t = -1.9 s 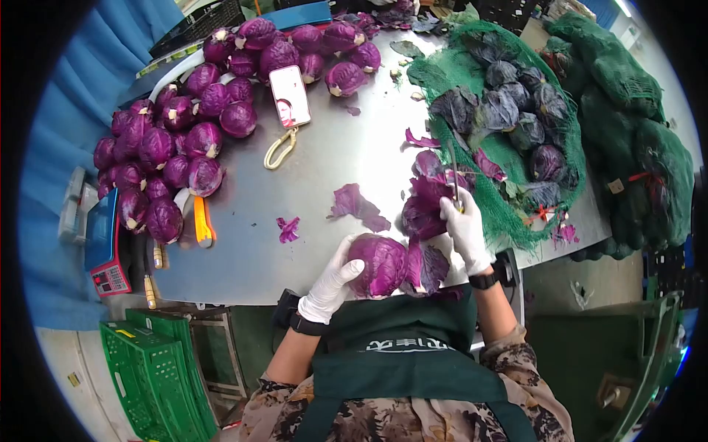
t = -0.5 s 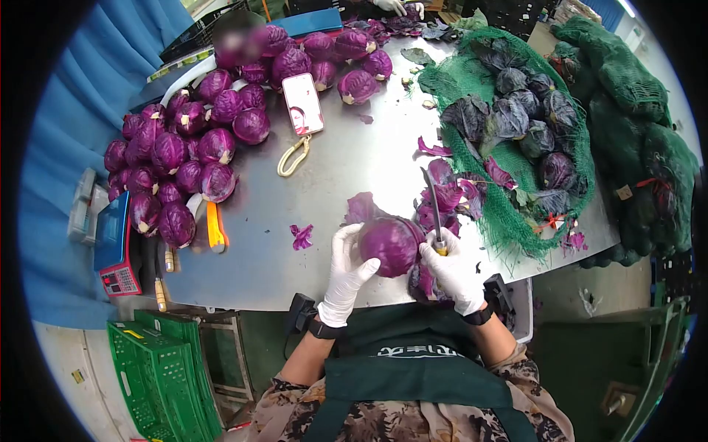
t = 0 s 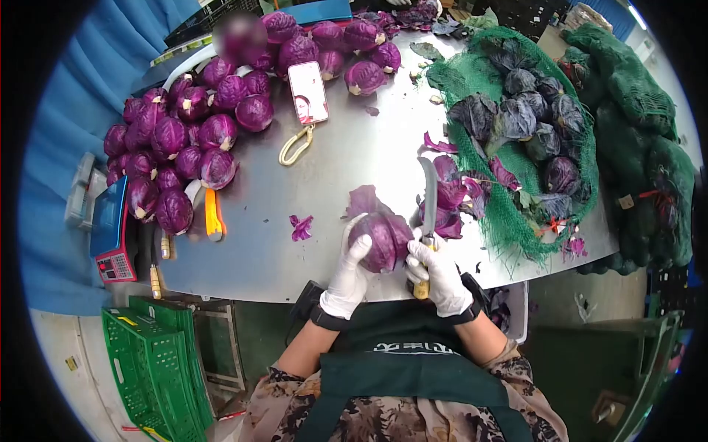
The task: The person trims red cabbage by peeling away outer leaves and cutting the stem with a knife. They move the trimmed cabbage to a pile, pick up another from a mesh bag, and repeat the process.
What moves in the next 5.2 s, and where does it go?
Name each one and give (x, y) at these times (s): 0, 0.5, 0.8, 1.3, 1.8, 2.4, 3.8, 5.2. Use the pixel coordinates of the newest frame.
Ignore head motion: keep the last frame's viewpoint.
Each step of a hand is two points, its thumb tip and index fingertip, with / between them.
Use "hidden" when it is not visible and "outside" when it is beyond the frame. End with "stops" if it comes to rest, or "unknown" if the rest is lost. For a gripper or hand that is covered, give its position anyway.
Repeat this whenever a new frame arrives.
trimmed red cabbage: (379, 242) (374, 239) (377, 240) (380, 257) (386, 239) (387, 248) (379, 232) (367, 232)
curved knife with yellow handle: (427, 230) (398, 269) (393, 267) (409, 253) (423, 241) (418, 244) (426, 223) (432, 226)
left hand: (359, 235)/(369, 219) (338, 220)/(377, 218) (344, 223)/(382, 223) (348, 232)/(379, 232) (391, 266)/(369, 207) (402, 272)/(375, 217) (401, 255)/(370, 206) (341, 237)/(355, 207)
right hand: (412, 242)/(411, 240) (400, 279)/(400, 236) (393, 274)/(395, 232) (442, 217)/(441, 194) (400, 265)/(403, 239) (404, 272)/(409, 227) (399, 249)/(413, 218) (408, 248)/(417, 210)

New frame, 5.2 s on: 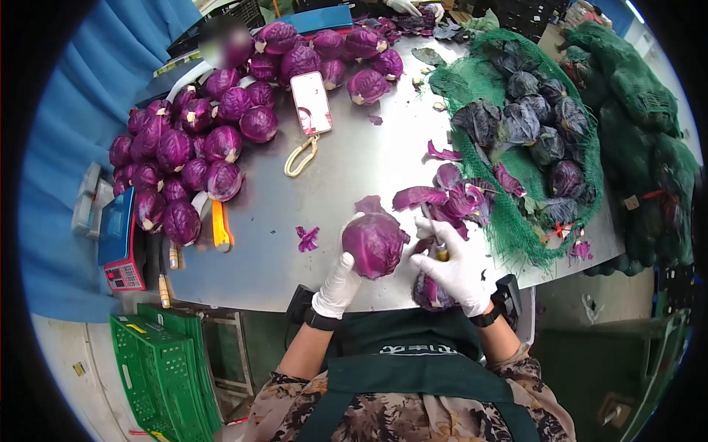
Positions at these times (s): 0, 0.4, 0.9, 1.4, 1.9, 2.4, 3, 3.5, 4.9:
trimmed red cabbage: (372, 244) (382, 263) (387, 259) (386, 243) (382, 244) (382, 243) (388, 259) (384, 257) (381, 266)
curved knife with yellow handle: (436, 238) (415, 249) (449, 227) (429, 241) (405, 274) (393, 263) (443, 211) (415, 238) (399, 284)
left hand: (346, 250)/(360, 219) (383, 283)/(372, 229) (380, 281)/(378, 229) (358, 235)/(384, 228) (354, 230)/(380, 227) (359, 233)/(381, 228) (366, 247)/(386, 241) (366, 244)/(380, 232) (366, 249)/(381, 244)
right hand: (412, 259)/(421, 221) (404, 275)/(412, 250) (435, 229)/(437, 230) (403, 269)/(412, 227) (409, 283)/(411, 237) (398, 273)/(401, 230) (438, 216)/(432, 207) (413, 267)/(418, 211) (415, 278)/(399, 256)

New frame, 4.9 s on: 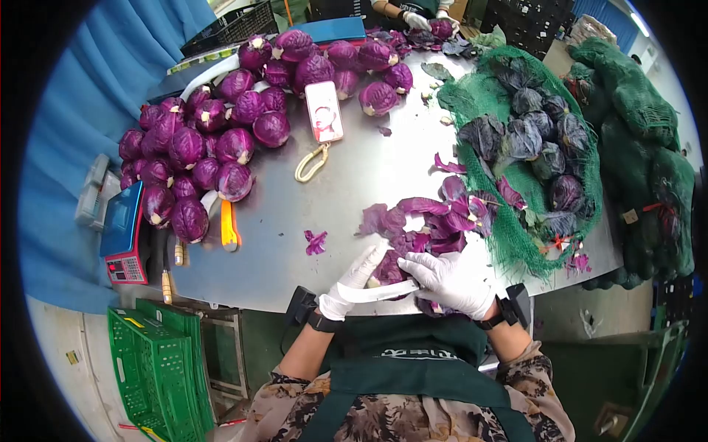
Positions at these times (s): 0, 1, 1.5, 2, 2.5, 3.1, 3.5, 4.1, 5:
trimmed red cabbage: (387, 271) (398, 251) (385, 254) (376, 252) (363, 248) (364, 264) (364, 247) (371, 246) (373, 242)
curved knife with yellow handle: (405, 287) (430, 241) (424, 255) (415, 245) (413, 231) (435, 238) (423, 255) (430, 245) (422, 243)
left hand: (373, 254)/(388, 250) (382, 250)/(381, 221) (397, 270)/(370, 228) (396, 271)/(359, 227) (382, 269)/(347, 221) (379, 288)/(346, 234) (345, 247)/(362, 228) (350, 248)/(370, 228) (372, 245)/(358, 220)
right hand: (419, 283)/(405, 261) (403, 276)/(421, 228) (409, 274)/(408, 232) (407, 257)/(405, 237) (398, 246)/(404, 243) (427, 249)/(429, 236) (394, 271)/(411, 219) (402, 260)/(404, 238) (398, 266)/(414, 224)

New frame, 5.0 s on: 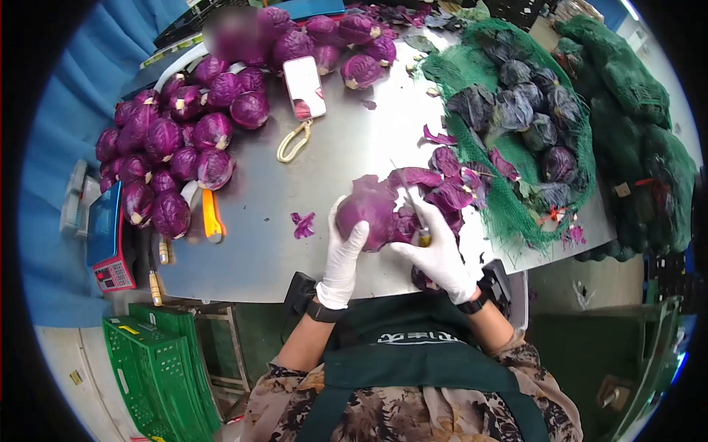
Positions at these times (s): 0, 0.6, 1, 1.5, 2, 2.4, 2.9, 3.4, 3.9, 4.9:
trimmed red cabbage: (365, 220) (368, 226) (371, 230) (374, 232) (374, 238) (373, 233) (375, 239) (371, 245) (381, 252) (382, 257)
curved knife with yellow handle: (418, 219) (412, 225) (397, 248) (387, 238) (398, 234) (398, 250) (393, 245) (461, 195) (421, 231) (428, 239)
left hand: (365, 223)/(348, 198) (339, 210)/(367, 204) (341, 215)/(368, 209) (348, 220)/(373, 214) (342, 221)/(375, 217) (343, 218)/(372, 213) (347, 225)/(377, 219) (334, 223)/(377, 217) (355, 220)/(386, 220) (364, 229)/(384, 232)
right hand: (394, 245)/(408, 198) (419, 245)/(416, 212) (396, 262)/(403, 213) (393, 249)/(395, 213) (407, 250)/(405, 212) (403, 263)/(410, 212) (403, 256)/(396, 217) (453, 199)/(451, 181) (417, 256)/(412, 205) (410, 261)/(407, 233)

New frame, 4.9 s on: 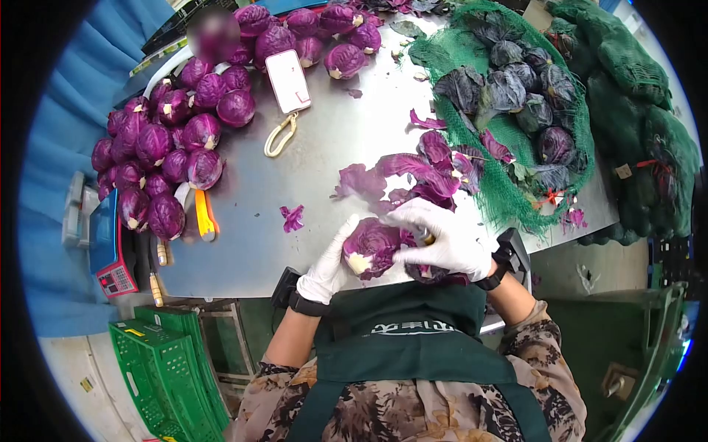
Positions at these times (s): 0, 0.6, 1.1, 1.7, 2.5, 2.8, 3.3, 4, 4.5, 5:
trimmed red cabbage: (371, 248) (378, 252) (369, 252) (366, 234) (364, 234) (366, 231) (369, 231) (353, 222) (355, 224) (360, 228)
curved knife with yellow handle: (412, 228) (392, 251) (449, 161) (411, 228) (398, 223) (417, 221) (407, 218) (393, 206) (431, 201) (405, 211)
left hand: (350, 220)/(372, 221) (362, 231)/(378, 230) (350, 222)/(374, 222) (357, 237)/(355, 195) (384, 263)/(356, 201) (386, 259)/(357, 202) (384, 255)/(355, 203) (373, 246)/(339, 192) (376, 248)/(340, 193) (382, 255)/(347, 196)
right hand: (393, 251)/(389, 222) (406, 254)/(393, 233) (435, 182)/(431, 175) (386, 254)/(390, 207) (391, 249)/(393, 216) (397, 231)/(397, 205) (391, 242)/(392, 215) (376, 241)/(381, 212) (411, 219)/(415, 218) (390, 232)/(391, 218)

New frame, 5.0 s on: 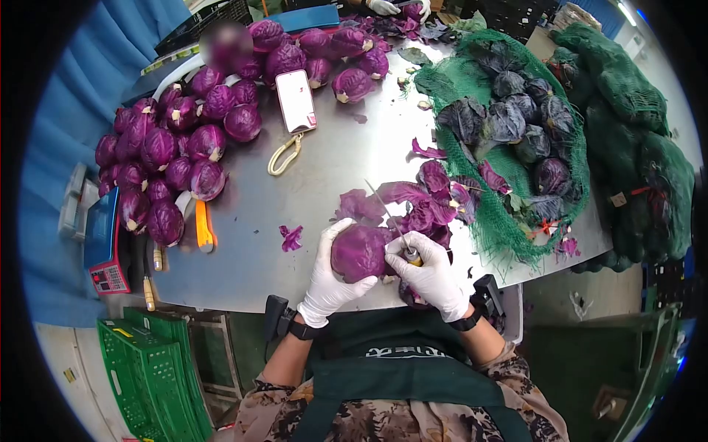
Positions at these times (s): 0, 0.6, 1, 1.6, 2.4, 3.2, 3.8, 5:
trimmed red cabbage: (358, 253) (356, 250) (350, 244) (317, 236) (165, 148) (181, 156) stops
curved knife with yellow handle: (403, 239) (412, 231) (410, 251) (347, 245) (399, 250) (427, 255) (544, 319) (473, 250)
cabbage with dark outer leaves: (462, 119) (462, 119) (462, 119) (462, 119) (462, 119) (462, 119) (469, 114) (389, 189)
pile of purple cabbage leaves: (421, 207) (421, 207) (421, 207) (421, 207) (421, 207) (462, 210) (474, 321) (474, 321)
left hand: (378, 280)/(348, 221) (375, 276)/(344, 220) (355, 256)/(338, 218) (277, 234)/(314, 218) (185, 149)/(149, 142) (312, 167)/(298, 144) (491, 124)/(487, 108) (403, 219)/(374, 164)
right hand: (388, 258)/(389, 245) (396, 254)/(399, 247) (387, 266)/(399, 225) (341, 268)/(341, 231) (387, 273)/(384, 265) (430, 233)/(423, 246) (545, 315)/(533, 314) (451, 273)/(459, 247)

